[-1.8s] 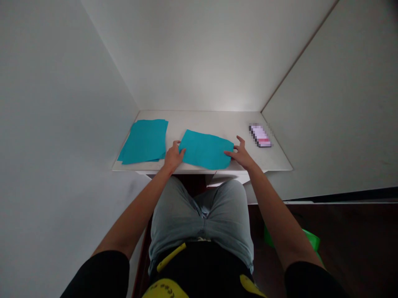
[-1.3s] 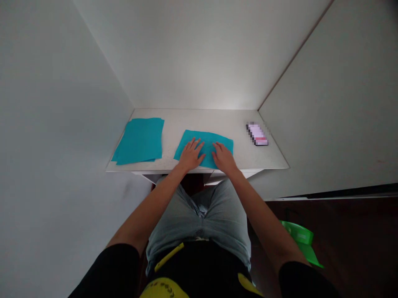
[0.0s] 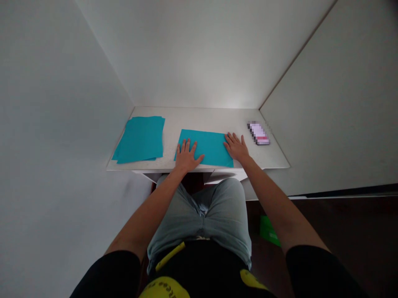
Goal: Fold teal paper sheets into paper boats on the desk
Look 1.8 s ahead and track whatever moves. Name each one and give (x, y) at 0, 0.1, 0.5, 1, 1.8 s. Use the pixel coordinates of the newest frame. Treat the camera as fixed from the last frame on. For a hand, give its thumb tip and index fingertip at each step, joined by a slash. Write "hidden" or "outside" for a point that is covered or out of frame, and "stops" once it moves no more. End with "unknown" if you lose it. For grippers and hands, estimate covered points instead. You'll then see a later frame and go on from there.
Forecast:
teal paper sheet: (205, 148) (205, 148) (205, 148) (207, 158) (131, 142)
right hand: (225, 142)/(225, 135) (228, 141)/(228, 134) (225, 150)/(225, 142) (241, 143)/(239, 140) (238, 143)/(239, 141)

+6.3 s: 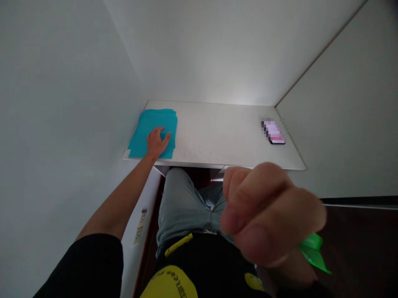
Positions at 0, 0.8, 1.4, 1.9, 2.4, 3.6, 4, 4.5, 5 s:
teal paper sheet: (154, 132) (158, 130) (202, 137) (202, 143) (210, 139) (214, 144) (214, 144) (216, 150) (216, 148)
left hand: (169, 134)/(164, 129) (164, 145)/(169, 141) (179, 117)/(179, 120) (193, 106)/(195, 120) (192, 120)/(189, 123) (198, 138)/(196, 137) (194, 136)/(194, 137) (205, 142)/(207, 138) (219, 154)/(214, 139)
right hand: (232, 256)/(210, 243) (236, 146)/(235, 146) (245, 142)/(242, 138) (224, 153)/(221, 146) (223, 154)/(223, 145) (231, 141)/(231, 144) (233, 143)/(232, 145) (231, 144)/(229, 137) (227, 145)/(232, 131)

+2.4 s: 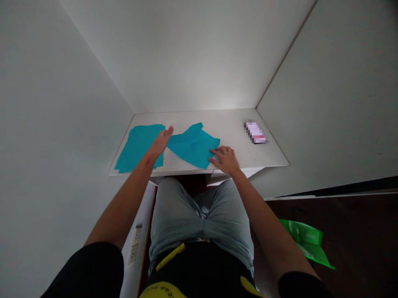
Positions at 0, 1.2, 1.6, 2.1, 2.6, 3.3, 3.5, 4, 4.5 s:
teal paper sheet: (195, 146) (199, 150) (199, 150) (202, 156) (202, 154) (197, 153) (199, 154) (200, 154) (201, 157)
left hand: (174, 130)/(173, 133) (183, 147)/(181, 145) (179, 145)/(179, 146) (190, 150)/(191, 145) (206, 160)/(200, 145) (191, 148)/(180, 138) (195, 150)/(188, 137) (196, 165)/(196, 153) (190, 157)/(192, 151)
right hand: (209, 159)/(209, 150) (214, 146)/(216, 148) (217, 148)/(216, 149) (216, 149)/(214, 142) (212, 150)/(216, 136) (209, 154)/(207, 151) (209, 153)/(207, 151) (208, 155)/(206, 152) (212, 155)/(209, 149)

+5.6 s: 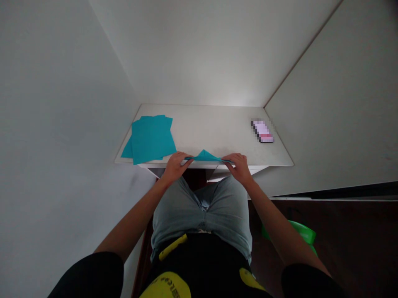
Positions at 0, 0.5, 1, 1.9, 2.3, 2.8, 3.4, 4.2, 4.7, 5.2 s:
teal paper sheet: (205, 156) (209, 152) (209, 152) (209, 156) (209, 157) (211, 158) (212, 160) stops
left hand: (192, 159)/(193, 158) (195, 149)/(194, 141) (205, 160)/(209, 153) (196, 165)/(200, 158) (193, 166)/(196, 159) (197, 159)/(196, 149) (197, 159)/(198, 156) (197, 157)/(200, 157) (199, 159)/(201, 158) (200, 165)/(201, 162)
right hand: (224, 161)/(221, 159) (223, 150)/(226, 145) (220, 168)/(217, 160) (223, 154)/(220, 153) (223, 155)/(221, 153) (224, 154)/(222, 148) (223, 156)/(221, 145) (232, 155)/(228, 156) (200, 171)/(199, 157) (221, 171)/(224, 155)

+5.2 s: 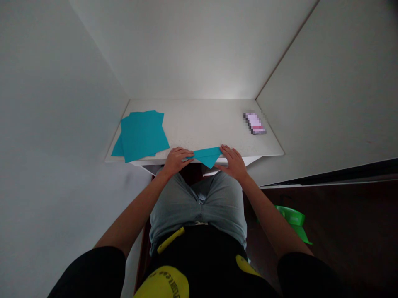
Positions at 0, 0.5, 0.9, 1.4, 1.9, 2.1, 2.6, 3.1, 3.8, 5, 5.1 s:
teal paper sheet: (208, 156) (202, 140) (203, 137) (202, 137) (202, 141) (202, 140) (197, 142) (200, 145) (201, 152) stops
left hand: (194, 159)/(194, 157) (189, 143)/(188, 142) (190, 147)/(189, 144) (190, 144)/(188, 143) (191, 143)/(186, 146) (193, 146)/(190, 148) (190, 149)/(190, 141) (193, 150)/(194, 147) (192, 151)/(201, 145) (198, 161)/(200, 145) (198, 163)/(200, 145)
right hand: (215, 164)/(218, 148) (217, 142)/(220, 142) (219, 139)/(220, 138) (215, 141)/(216, 135) (214, 138)/(212, 136) (211, 136)/(208, 131) (202, 151)/(196, 148) (207, 150)/(204, 145) (208, 150)/(201, 145) unknown

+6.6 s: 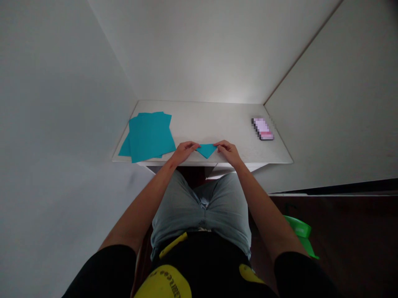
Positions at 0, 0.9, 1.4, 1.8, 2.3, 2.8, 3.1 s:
teal paper sheet: (207, 150) (216, 146) (217, 151) (214, 150) (213, 149) stops
left hand: (198, 145)/(199, 147) (215, 154)/(211, 150) (215, 154)/(212, 148) (217, 154)/(213, 142) (214, 153)/(213, 141) (213, 152)/(212, 140) (210, 149)/(211, 139)
right hand: (217, 146)/(214, 146) (210, 149)/(211, 142) stops

